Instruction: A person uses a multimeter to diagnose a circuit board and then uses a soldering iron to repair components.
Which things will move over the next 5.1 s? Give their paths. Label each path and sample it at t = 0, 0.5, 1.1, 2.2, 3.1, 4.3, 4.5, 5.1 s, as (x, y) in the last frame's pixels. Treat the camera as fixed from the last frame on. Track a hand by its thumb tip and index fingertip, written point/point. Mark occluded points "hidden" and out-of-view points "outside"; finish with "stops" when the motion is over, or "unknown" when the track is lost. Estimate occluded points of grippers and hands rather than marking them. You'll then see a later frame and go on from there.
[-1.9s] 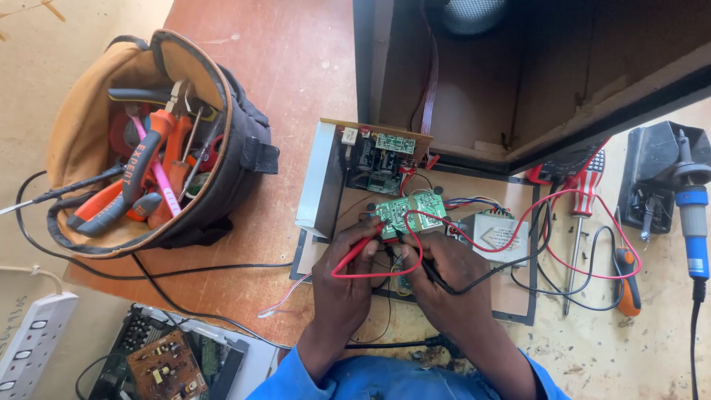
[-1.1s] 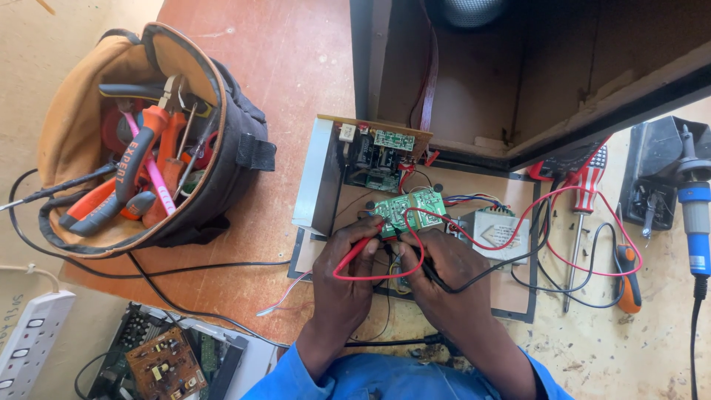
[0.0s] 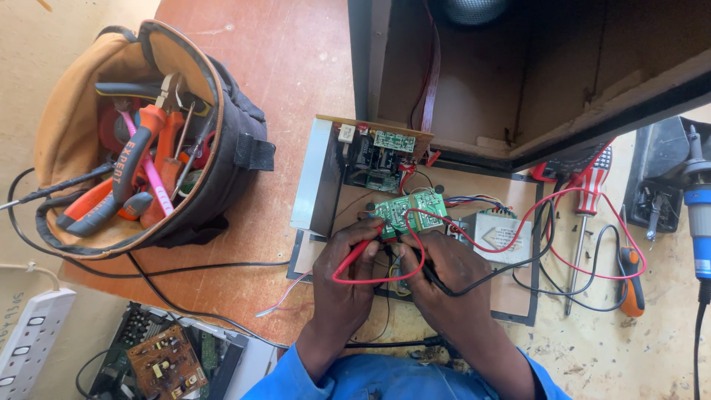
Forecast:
red multimeter probe: (357, 250) (358, 250) (357, 251) (356, 251) (345, 284) (358, 275) stops
black multimeter probe: (424, 268) (424, 267) (424, 267) (424, 266) (493, 275) (429, 237) (423, 236) (419, 234)
left hand: (373, 245)/(375, 234) (373, 244)/(375, 234) (373, 245)/(377, 235) (372, 244)/(376, 234) (359, 277)/(363, 269) (370, 260)/(377, 248) stops
right hand: (403, 248)/(406, 242) (402, 248)/(405, 242) (403, 247)/(407, 243) (402, 248)/(406, 242) (503, 283)/(504, 265) (413, 240)/(413, 219) (404, 237)/(405, 219) (404, 238)/(402, 218)

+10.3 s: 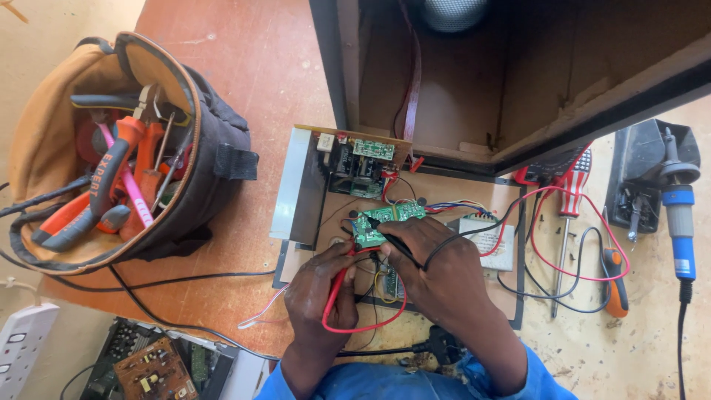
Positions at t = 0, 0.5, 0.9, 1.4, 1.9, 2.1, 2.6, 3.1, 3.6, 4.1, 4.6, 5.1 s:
red multimeter probe: (338, 282) (335, 286) (330, 285) (325, 271) (300, 272) (293, 285) (290, 289) (295, 276) (297, 275) (309, 263) (329, 263) (332, 256)
black multimeter probe: (397, 242) (439, 244) (450, 218) (434, 214) (452, 205) (476, 211) (490, 208) (505, 242) (498, 252) (467, 219) (466, 213) (448, 235)
green circuit board with yellow stripe: (389, 221) (389, 221) (389, 221) (390, 224) (391, 223) (402, 232) (414, 244) (418, 267) (416, 265) (409, 242) (402, 238) (397, 238)
left hand: (349, 268)/(352, 259) (347, 269)/(351, 260) (342, 272)/(346, 256) (339, 261)/(349, 254) (323, 260)/(339, 251) (317, 276)/(338, 271) (308, 282)/(331, 281) (312, 270)/(332, 272) (310, 270)/(328, 270) (317, 257)/(335, 243) (357, 256)/(358, 243) (364, 244)/(366, 239)
right hand: (386, 245)/(382, 229) (431, 252)/(433, 228) (441, 234)/(428, 217) (408, 241)/(419, 222) (412, 241)/(433, 215) (423, 254)/(457, 221) (440, 267)/(480, 240) (454, 274)/(484, 291) (449, 285)/(469, 286) (431, 245)/(437, 224) (442, 235)/(448, 203) (446, 232)/(428, 225)

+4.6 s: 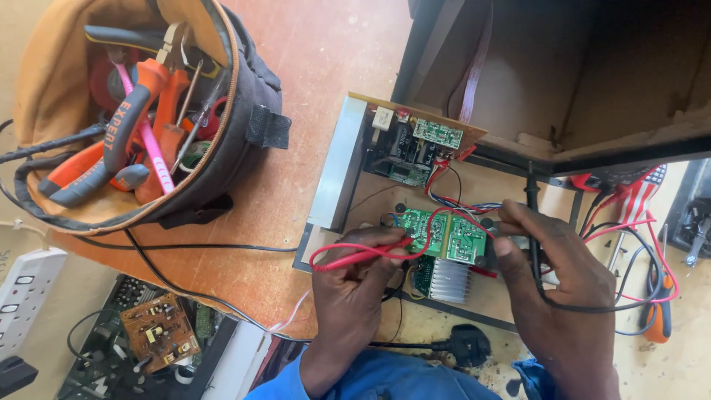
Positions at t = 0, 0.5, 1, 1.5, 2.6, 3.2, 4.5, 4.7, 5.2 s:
red multimeter probe: (364, 256) (370, 250) (371, 244) (372, 245) (373, 246) stops
black multimeter probe: (533, 222) (507, 244) (496, 233) stops
left hand: (398, 253)/(398, 237) (410, 242)/(410, 235) (403, 240)/(402, 227) (406, 240)/(404, 229) (409, 239)/(407, 228) stops
right hand: (501, 244)/(510, 206) (508, 242)/(480, 227) (471, 228)/(459, 225) (473, 224)/(459, 224) stops

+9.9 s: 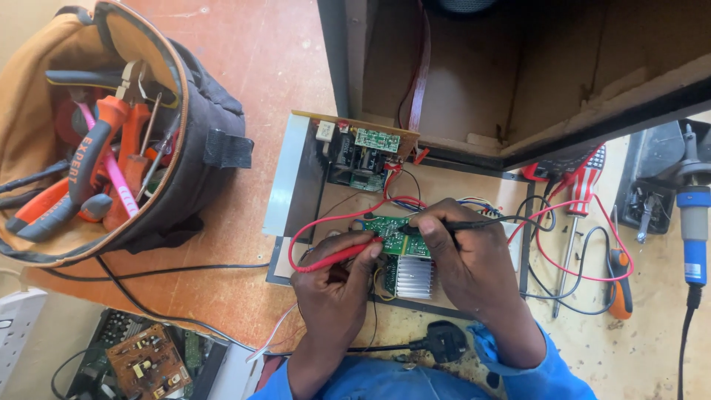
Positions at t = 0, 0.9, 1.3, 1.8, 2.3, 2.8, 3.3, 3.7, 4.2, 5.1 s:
red multimeter probe: (341, 256) (336, 252) (317, 255) (313, 247) (322, 224) (302, 226) (296, 232) (304, 227) (311, 223) (319, 226)
black multimeter probe: (449, 227) (457, 223) (470, 224) (477, 208) (469, 226) (475, 227) (474, 226) (483, 204) (483, 195) (476, 198)
green circuit board with yellow stripe: (399, 237) (399, 237) (401, 235) (399, 235) (402, 235) (406, 243) (407, 249) (407, 242) (411, 236) (408, 235)
left hand: (376, 245)/(372, 236) (372, 246)/(371, 237) (348, 246)/(355, 241) (341, 243)/(352, 250) (342, 223)/(362, 216) (319, 228)/(342, 260) (313, 239)/(341, 265) (321, 235)/(345, 259) (328, 228)/(362, 242) (338, 227)/(363, 247)
right hand: (423, 219)/(413, 228) (439, 216)/(419, 225) (446, 227)/(438, 213) (443, 228)/(455, 197) (418, 263)/(448, 221) (431, 272)/(459, 234) (443, 233)/(453, 225) (443, 210)/(457, 197) (448, 199)/(461, 190) (446, 204)/(453, 196)

